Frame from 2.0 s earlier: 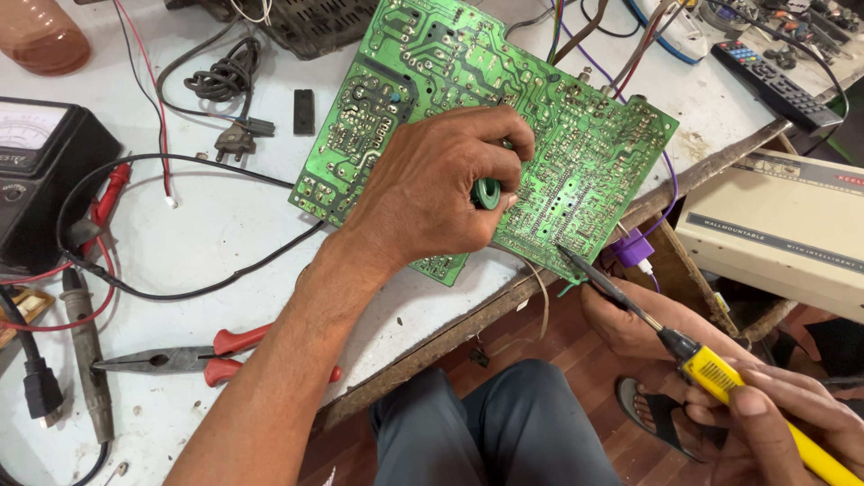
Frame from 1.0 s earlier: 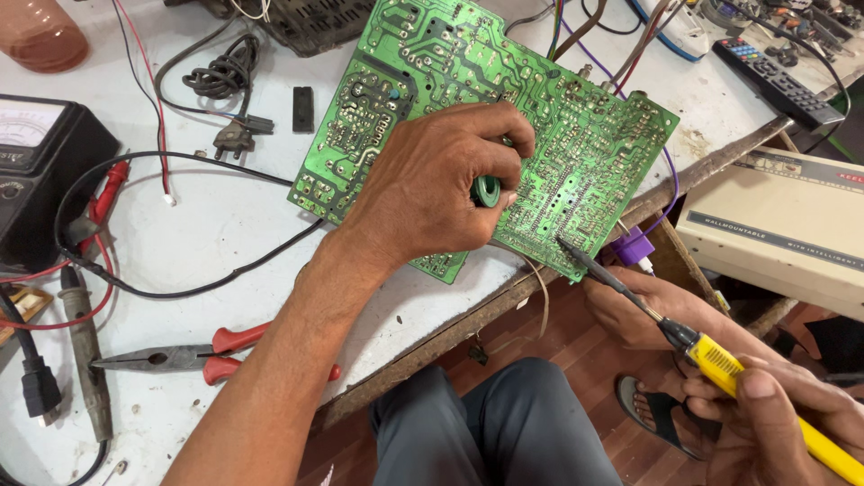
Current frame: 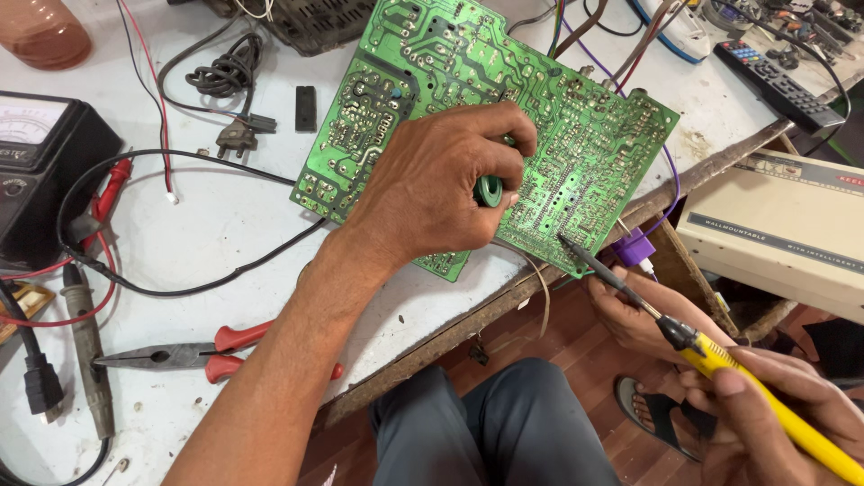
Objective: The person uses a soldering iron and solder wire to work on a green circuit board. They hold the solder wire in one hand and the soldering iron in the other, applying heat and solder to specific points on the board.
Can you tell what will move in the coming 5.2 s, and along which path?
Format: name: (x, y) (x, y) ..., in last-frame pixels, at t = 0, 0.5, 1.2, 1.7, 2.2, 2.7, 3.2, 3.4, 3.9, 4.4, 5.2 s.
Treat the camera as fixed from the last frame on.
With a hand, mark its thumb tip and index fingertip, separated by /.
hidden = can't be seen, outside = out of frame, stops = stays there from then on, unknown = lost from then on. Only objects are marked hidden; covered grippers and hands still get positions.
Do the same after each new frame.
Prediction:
yellow soldering iron: (686, 340) (690, 337) (688, 348) (685, 345) (682, 344) (691, 361) (666, 362) (665, 359) (643, 367) (652, 371) (661, 380)
right hand: (743, 367)/(736, 370) (759, 356)/(738, 364) (752, 378)/(743, 379) (751, 369)/(737, 372) (752, 370)/(733, 372) (713, 404)/(754, 406) (691, 409)/(720, 415) (685, 404)/(711, 413) (660, 437)/(673, 428) (666, 426)/(677, 425) (720, 422)/(693, 398)

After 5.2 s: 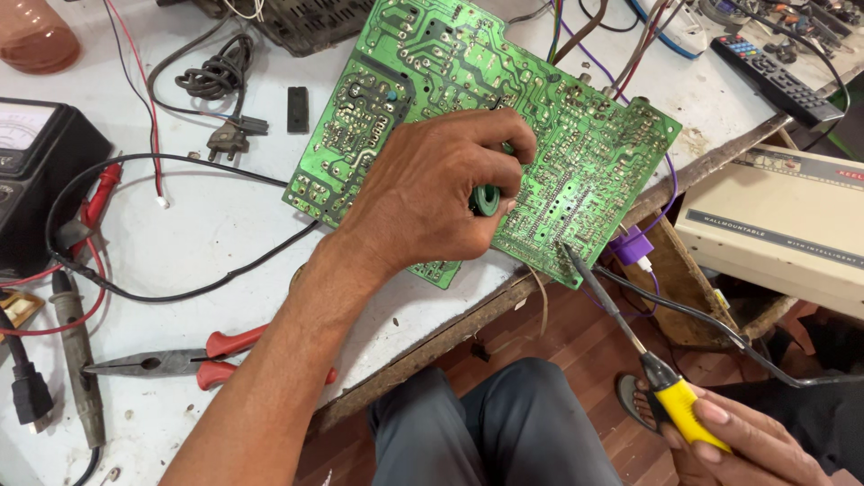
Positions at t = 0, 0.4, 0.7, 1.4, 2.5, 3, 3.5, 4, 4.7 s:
yellow soldering iron: (661, 377) (656, 372) (654, 371) (641, 376) (673, 397) (568, 389) (559, 410) (583, 395) (521, 399)
green solder wire spool: (485, 200) (489, 200) (490, 199) (490, 199) (479, 192) (451, 166) (447, 173) (414, 184) (346, 180)
green circuit board: (482, 139) (486, 139) (486, 138) (486, 137) (483, 145) (532, 161) stops
left hand: (499, 193)/(484, 209) (503, 196)/(488, 207) (502, 195)/(489, 209) (503, 193)/(491, 210) (516, 197)/(504, 194) (494, 203)/(486, 198) (475, 226)/(476, 206) (458, 220)/(445, 203) (399, 211)/(400, 194)
right hand: (720, 419)/(694, 395) (675, 409)/(694, 402) (678, 418)/(688, 412) (655, 434)/(662, 418) (726, 440)/(712, 422) (624, 411)/(608, 404) (606, 438)/(606, 418) (617, 426)/(642, 420) (573, 439)/(567, 422)

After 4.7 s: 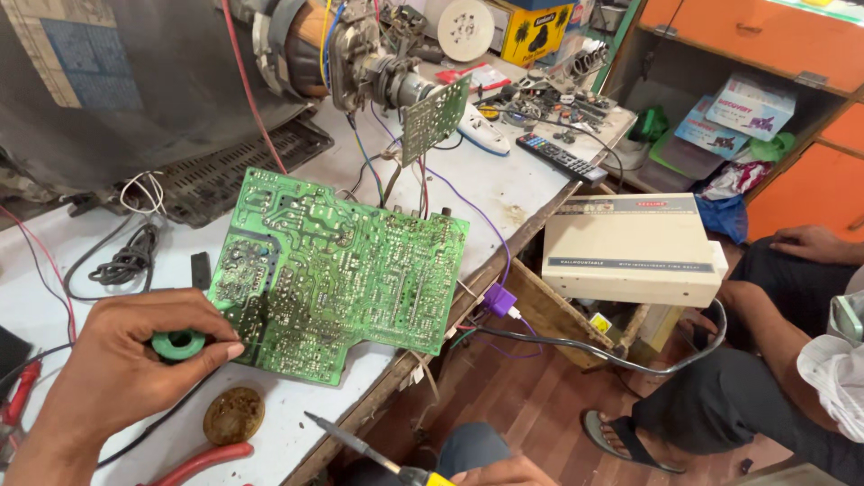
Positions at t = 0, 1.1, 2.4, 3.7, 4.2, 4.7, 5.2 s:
yellow soldering iron: (416, 477) (499, 455) (569, 422) (616, 404) (605, 404) (602, 400) (600, 399)
green solder wire spool: (177, 344) (187, 363) (209, 342) (338, 294) (344, 291) stops
left hand: (235, 351)/(231, 338) (216, 384)/(224, 367) (255, 345)/(256, 330) (363, 299)/(361, 292) (366, 301)/(366, 292) stops
right hand: outside/(462, 484) (532, 456)/(513, 442) (617, 438)/(585, 427) (636, 397)/(629, 382) (638, 402)/(627, 386) (634, 403)/(622, 387) (637, 408)/(618, 392)

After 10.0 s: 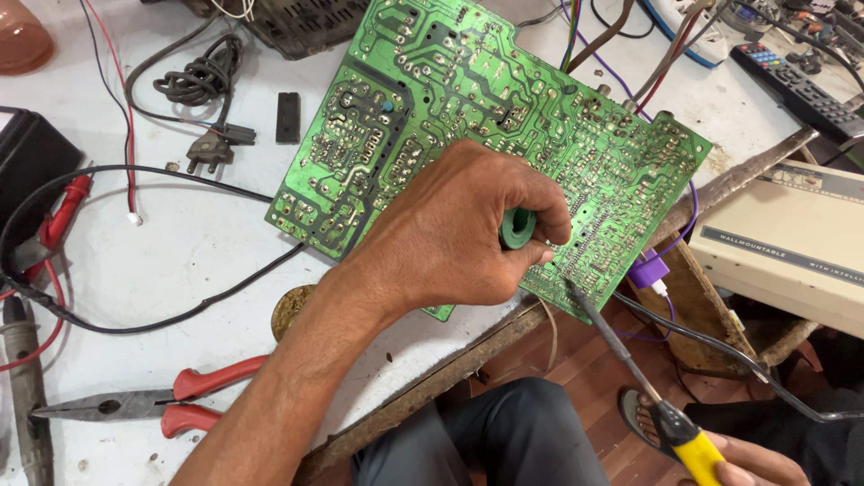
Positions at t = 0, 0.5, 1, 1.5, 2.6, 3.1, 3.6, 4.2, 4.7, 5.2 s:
yellow soldering iron: (678, 427) (688, 423) (682, 419) (730, 429) (680, 424) (674, 420) (673, 418) (662, 412) stops
green solder wire spool: (516, 228) (515, 228) (515, 227) (507, 210) hidden hidden hidden hidden hidden hidden
left hand: (541, 253)/(554, 242) (543, 253)/(555, 245) (543, 252)/(556, 241) (555, 230)/(557, 223) (543, 317)/(584, 226) (540, 313)/(589, 225) (537, 313)/(587, 226) (526, 294)/(583, 219) (516, 290)/(577, 216) (499, 274)/(580, 215)
right hand: (724, 453)/(700, 429) (728, 452)/(701, 424) (731, 450)/(690, 422) (741, 438)/(714, 416) (747, 473)/(729, 444) (728, 448)/(699, 446) (727, 455)/(701, 442) (722, 451)/(710, 425) (719, 445)/(699, 421) (709, 443)/(682, 423)

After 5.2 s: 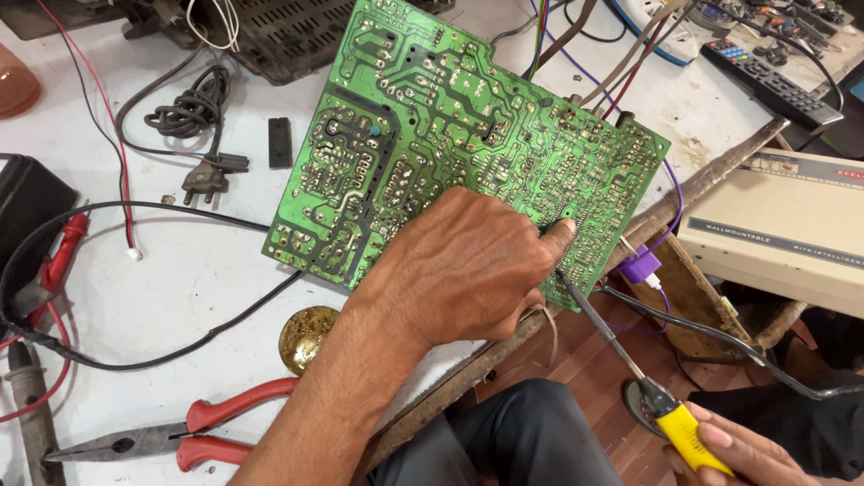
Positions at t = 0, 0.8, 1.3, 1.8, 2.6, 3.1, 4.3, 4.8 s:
yellow soldering iron: (661, 401) (766, 411) (755, 361) (728, 241) (649, 203) (637, 200) (630, 205) (627, 205)
green solder wire spool: hidden (521, 256) (506, 273) stops
left hand: (494, 279)/(567, 217) (528, 291)/(567, 249) (524, 280)/(492, 277) (527, 275)/(515, 268) (518, 274)/(504, 275) stops
right hand: (712, 428)/(685, 411) (774, 441)/(740, 425) unknown

